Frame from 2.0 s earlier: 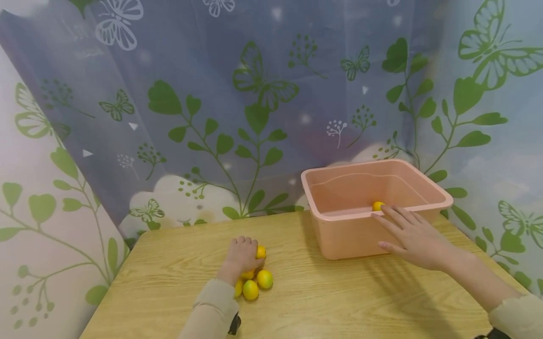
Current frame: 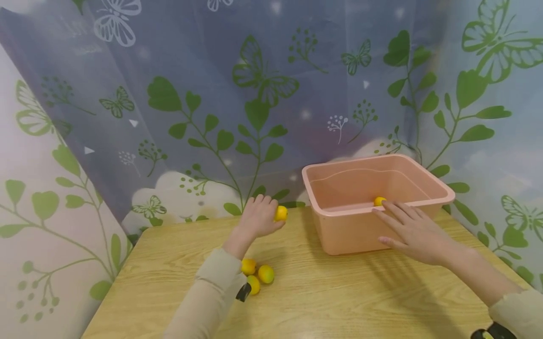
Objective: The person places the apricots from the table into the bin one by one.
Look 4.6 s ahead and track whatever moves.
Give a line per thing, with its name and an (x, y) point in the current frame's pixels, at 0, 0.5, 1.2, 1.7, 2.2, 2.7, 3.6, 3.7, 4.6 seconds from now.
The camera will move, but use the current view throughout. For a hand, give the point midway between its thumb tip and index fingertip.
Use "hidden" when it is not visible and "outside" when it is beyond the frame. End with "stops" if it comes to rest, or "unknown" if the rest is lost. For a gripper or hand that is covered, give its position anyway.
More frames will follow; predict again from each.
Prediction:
orange-yellow apricot: (281, 213) (290, 200) (309, 193) (322, 192) hidden hidden hidden hidden hidden
left hand: (279, 214) (287, 202) (306, 194) (317, 193) (326, 191) (296, 195) (266, 241) (265, 246) (267, 269)

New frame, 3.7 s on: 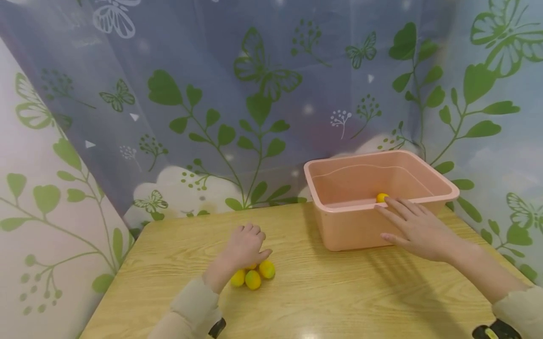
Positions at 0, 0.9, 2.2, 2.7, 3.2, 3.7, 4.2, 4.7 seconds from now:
greenish-yellow apricot: (267, 269) (268, 270) (275, 266) (282, 250) (291, 232) (303, 218) (308, 209) (318, 200)
left hand: (267, 242) (269, 265) (276, 261) (282, 248) (288, 231) (299, 217) (304, 208) (313, 198)

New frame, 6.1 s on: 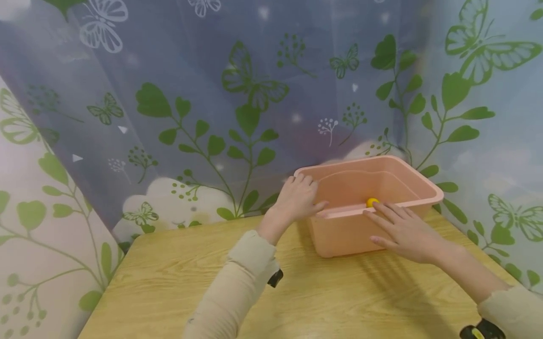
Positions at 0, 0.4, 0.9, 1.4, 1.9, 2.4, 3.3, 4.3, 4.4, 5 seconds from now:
yellow apricot with green patch: (244, 292) (244, 292) (244, 292) (244, 292) (244, 292) (244, 292) (245, 292) (256, 276) (258, 273) (265, 262)
left hand: (318, 194) (306, 202) (274, 222) (253, 242) (244, 264) (243, 279) (249, 284) (259, 271) (261, 269) (268, 260)

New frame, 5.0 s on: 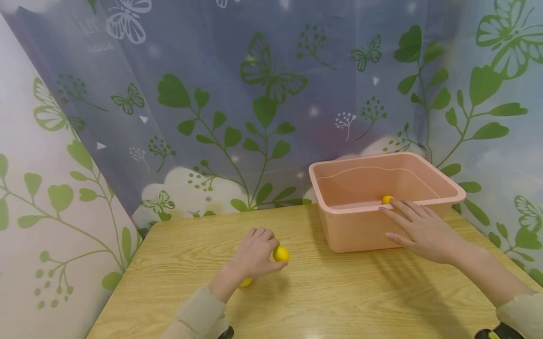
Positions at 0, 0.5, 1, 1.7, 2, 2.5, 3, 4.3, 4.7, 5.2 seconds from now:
yellow apricot with green patch: (281, 254) (288, 241) (296, 230) (314, 210) (322, 200) (341, 194) hidden hidden hidden hidden
left hand: (281, 252) (287, 239) (294, 228) (310, 207) (318, 200) (336, 195) (335, 189) (267, 230) (261, 244) (256, 253)

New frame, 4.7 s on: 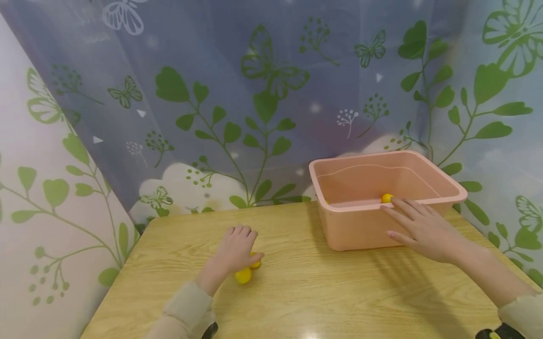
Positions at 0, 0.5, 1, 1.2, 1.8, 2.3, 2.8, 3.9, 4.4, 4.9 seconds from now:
orange apricot: (254, 262) (254, 262) (254, 260) (256, 260) (261, 249) (272, 236) (286, 223) (326, 196) (335, 191) hidden
left hand: (260, 241) (256, 251) (256, 256) (258, 256) (262, 244) (273, 233) (285, 221) (322, 196) (331, 192) (331, 189)

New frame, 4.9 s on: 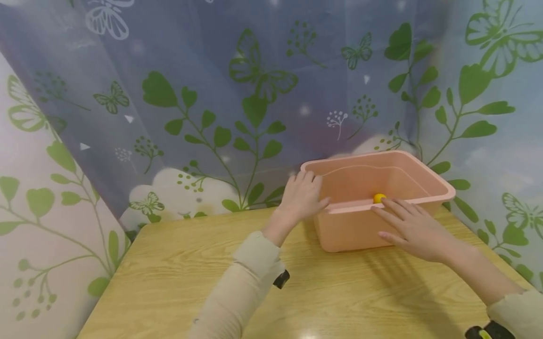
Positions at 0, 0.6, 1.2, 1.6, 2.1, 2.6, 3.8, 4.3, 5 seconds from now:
yellow apricot: (236, 280) (236, 280) (236, 280) (236, 280) (236, 280) (234, 279) (260, 254) (267, 236) (287, 220)
left hand: (322, 190) (284, 201) (257, 226) (248, 246) (238, 267) (238, 275) (260, 252) (268, 236) (286, 218)

